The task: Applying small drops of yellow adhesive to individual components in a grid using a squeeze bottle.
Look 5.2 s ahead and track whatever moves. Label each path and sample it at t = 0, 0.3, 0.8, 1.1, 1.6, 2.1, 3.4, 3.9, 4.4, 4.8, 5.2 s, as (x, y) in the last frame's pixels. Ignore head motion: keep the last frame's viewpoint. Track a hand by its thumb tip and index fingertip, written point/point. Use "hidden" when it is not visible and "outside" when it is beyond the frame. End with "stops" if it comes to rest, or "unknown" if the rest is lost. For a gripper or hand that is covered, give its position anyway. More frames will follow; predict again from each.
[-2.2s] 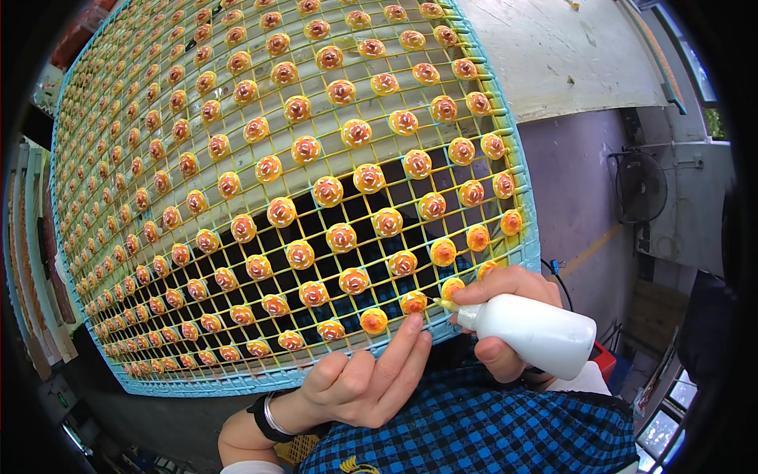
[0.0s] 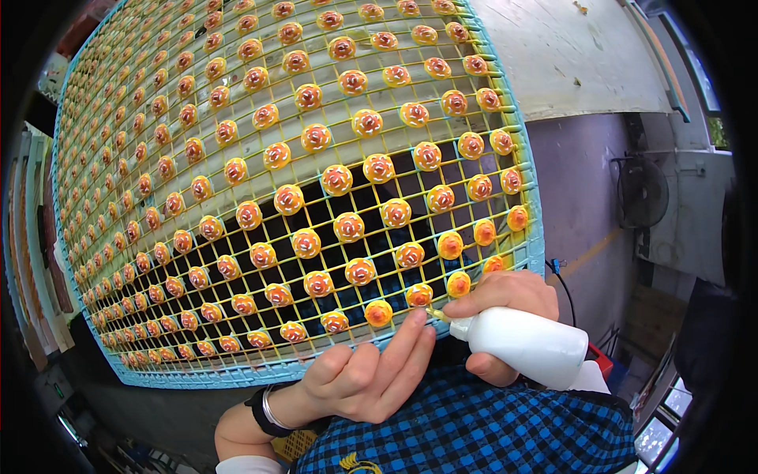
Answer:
white squeeze bottle with yellow nozzle: (526, 344) (521, 344) (522, 343) (520, 343) (531, 339) (537, 338) (530, 342) (536, 341) (537, 336) (550, 338) (491, 367)
left hand: (416, 350)/(423, 329) (415, 348)/(423, 327) (415, 348)/(423, 328) (416, 346)/(425, 327) (415, 350)/(424, 326) (416, 349)/(423, 326) (416, 349)/(423, 328) (417, 349)/(422, 328) (415, 349)/(423, 327) (406, 357)/(415, 338) (386, 359)/(398, 334)
right hand: (457, 367)/(463, 308) (451, 366)/(458, 308) (457, 381)/(460, 301) (458, 387)/(460, 301) (465, 365)/(468, 302) (477, 364)/(474, 306) (463, 368)/(469, 306) (471, 368)/(473, 308) (471, 360)/(474, 299) (499, 368)/(482, 302) (417, 388)/(426, 322)

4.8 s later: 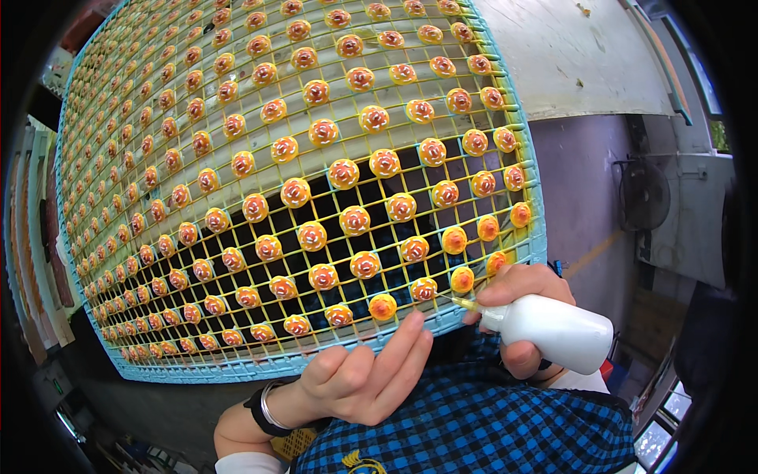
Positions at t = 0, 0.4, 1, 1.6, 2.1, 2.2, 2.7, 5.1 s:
white squeeze bottle with yellow nozzle: (553, 332) (494, 360) (487, 357) (486, 360) (486, 361) (491, 362) (488, 361) (499, 350)
left hand: (409, 352)/(418, 333) (389, 354)/(401, 329) stops
right hand: (502, 360)/(485, 297) (420, 381)/(430, 315) (412, 371)/(428, 307) (412, 375)/(425, 312) (417, 378)/(423, 316) (419, 380)/(425, 319) (416, 378)/(425, 320) (426, 368)/(440, 310)

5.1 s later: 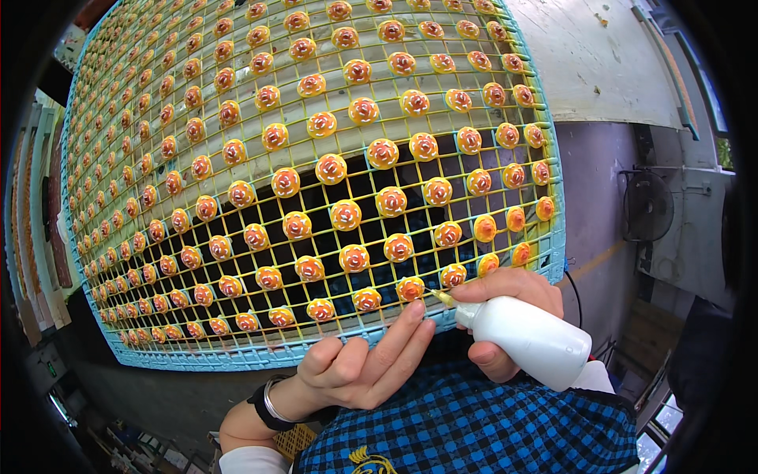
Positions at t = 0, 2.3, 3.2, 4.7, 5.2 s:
white squeeze bottle with yellow nozzle: (528, 339) (520, 346) (523, 348) (585, 275) (582, 271)
left hand: (410, 344)/(424, 319) (413, 341)/(424, 318) (413, 342)/(425, 318) (472, 329)/(492, 305) (475, 330)/(491, 306)
right hand: (456, 357)/(470, 298) (449, 368)/(459, 302) (451, 370)/(460, 307) (525, 272)/(530, 236) (527, 270)/(526, 236)

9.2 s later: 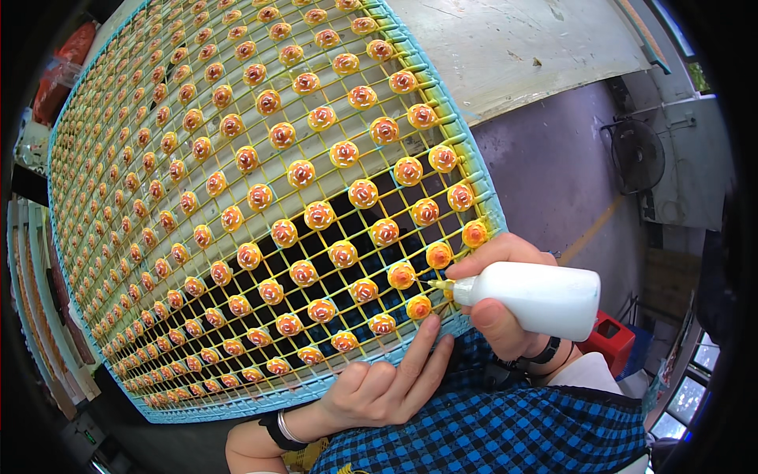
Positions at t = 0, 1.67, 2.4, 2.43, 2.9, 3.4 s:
white squeeze bottle with yellow nozzle: (533, 299) (521, 315) (519, 316) stops
right hand: (458, 312)/(463, 274) (450, 335)/(453, 287) (446, 337)/(454, 288) (446, 336)/(454, 289) (441, 335)/(449, 284) (438, 336)/(446, 286)

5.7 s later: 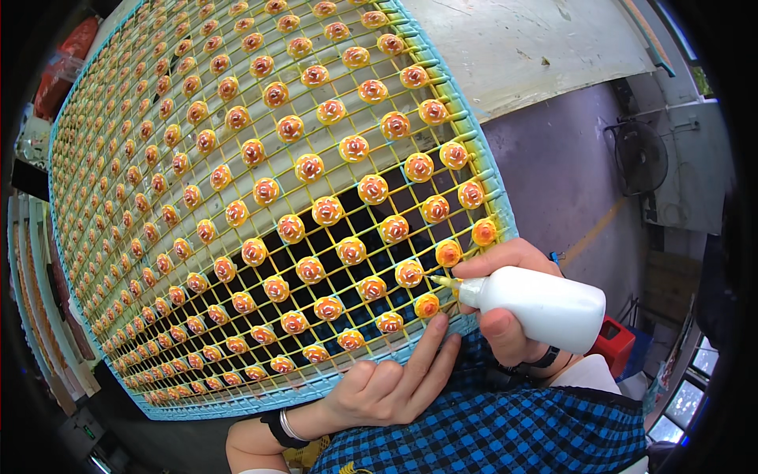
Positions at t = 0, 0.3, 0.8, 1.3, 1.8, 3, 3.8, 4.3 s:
white squeeze bottle with yellow nozzle: (539, 307) (534, 309) (536, 305) (533, 303) (535, 304) (537, 327) (544, 320) (551, 330)
right hand: (464, 322)/(466, 278) (465, 325)/(465, 283) (466, 320)/(467, 277) (462, 317)/(467, 270) (464, 319)/(469, 273) (473, 348)/(474, 302) (482, 339)/(483, 294) (488, 350)/(489, 305)

